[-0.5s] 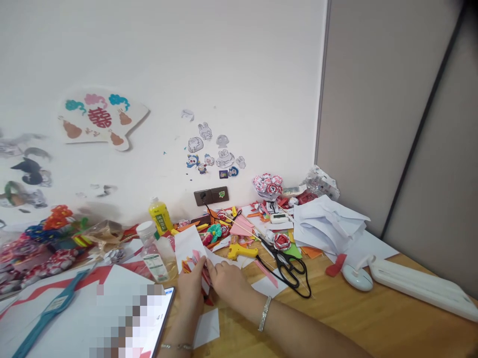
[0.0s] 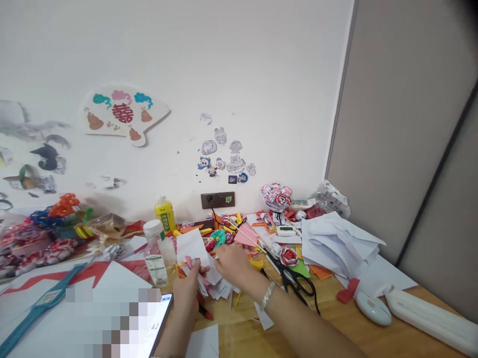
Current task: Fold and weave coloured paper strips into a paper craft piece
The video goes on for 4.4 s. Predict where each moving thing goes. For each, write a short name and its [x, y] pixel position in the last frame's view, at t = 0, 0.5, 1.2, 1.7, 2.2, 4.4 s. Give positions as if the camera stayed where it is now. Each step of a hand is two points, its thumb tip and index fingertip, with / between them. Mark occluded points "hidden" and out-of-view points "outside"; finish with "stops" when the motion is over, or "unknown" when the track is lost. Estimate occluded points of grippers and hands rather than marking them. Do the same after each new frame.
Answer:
bundle of coloured paper strips: [193, 271] [191, 270] [211, 273] [209, 271] [198, 270] [198, 271]
left hand: [202, 257]/[198, 263] [201, 254]/[198, 267] [226, 266]/[221, 260] unknown
right hand: [216, 264]/[215, 261] [221, 247]/[221, 251] [213, 257]/[211, 252] [211, 258]/[205, 249] [198, 276]/[190, 265] [227, 270]/[224, 272]

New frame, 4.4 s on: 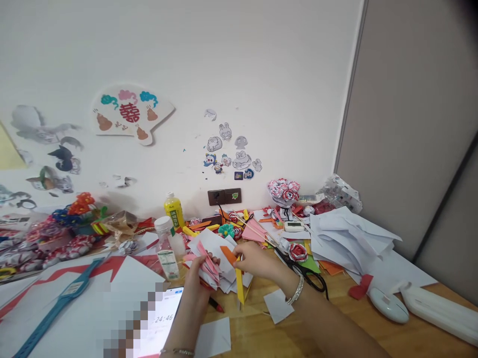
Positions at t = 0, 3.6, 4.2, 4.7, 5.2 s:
bundle of coloured paper strips: [208, 266] [222, 270] [217, 268] stops
left hand: [209, 254]/[207, 253] [229, 255]/[222, 251] [222, 254]/[216, 249] stops
right hand: [237, 265]/[233, 266] [235, 256]/[225, 242] [224, 255]/[218, 251] [217, 270]/[216, 256] [222, 263]/[228, 262]

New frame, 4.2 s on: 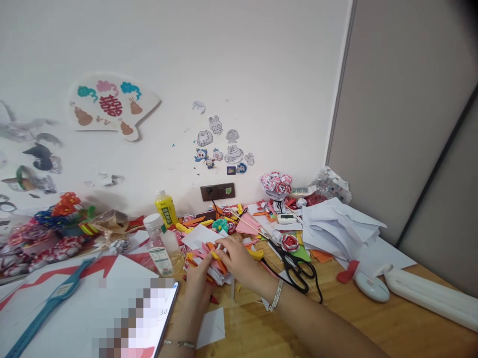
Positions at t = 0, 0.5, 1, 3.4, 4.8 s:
bundle of coloured paper strips: [210, 263] [210, 263] [211, 262] [221, 263] [211, 261]
left hand: [215, 249]/[209, 244] [212, 247]/[211, 243] [212, 249]/[208, 244] [223, 249]/[225, 255] [225, 256]/[218, 255]
right hand: [217, 250]/[211, 246] [210, 265]/[209, 252] [216, 258]/[221, 256] [221, 263]/[223, 249] [219, 257]/[215, 245]

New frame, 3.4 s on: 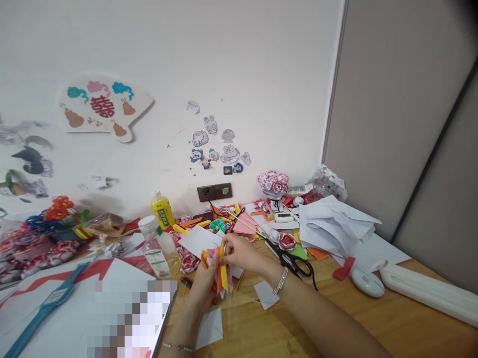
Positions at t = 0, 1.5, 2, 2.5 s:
bundle of coloured paper strips: [217, 265] [208, 263] [211, 265] [223, 268]
right hand: [218, 264]/[220, 250] [216, 258]/[211, 246] [212, 263]/[201, 256] [209, 273]/[209, 265]

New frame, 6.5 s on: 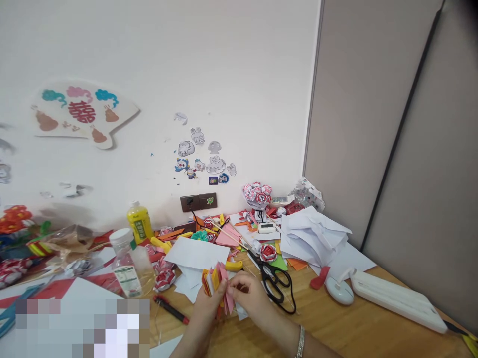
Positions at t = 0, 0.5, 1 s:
bundle of coloured paper strips: [217, 285] [222, 286] [234, 298]
right hand: [225, 286]/[228, 294] [228, 291]/[228, 271] [231, 314]/[223, 292]

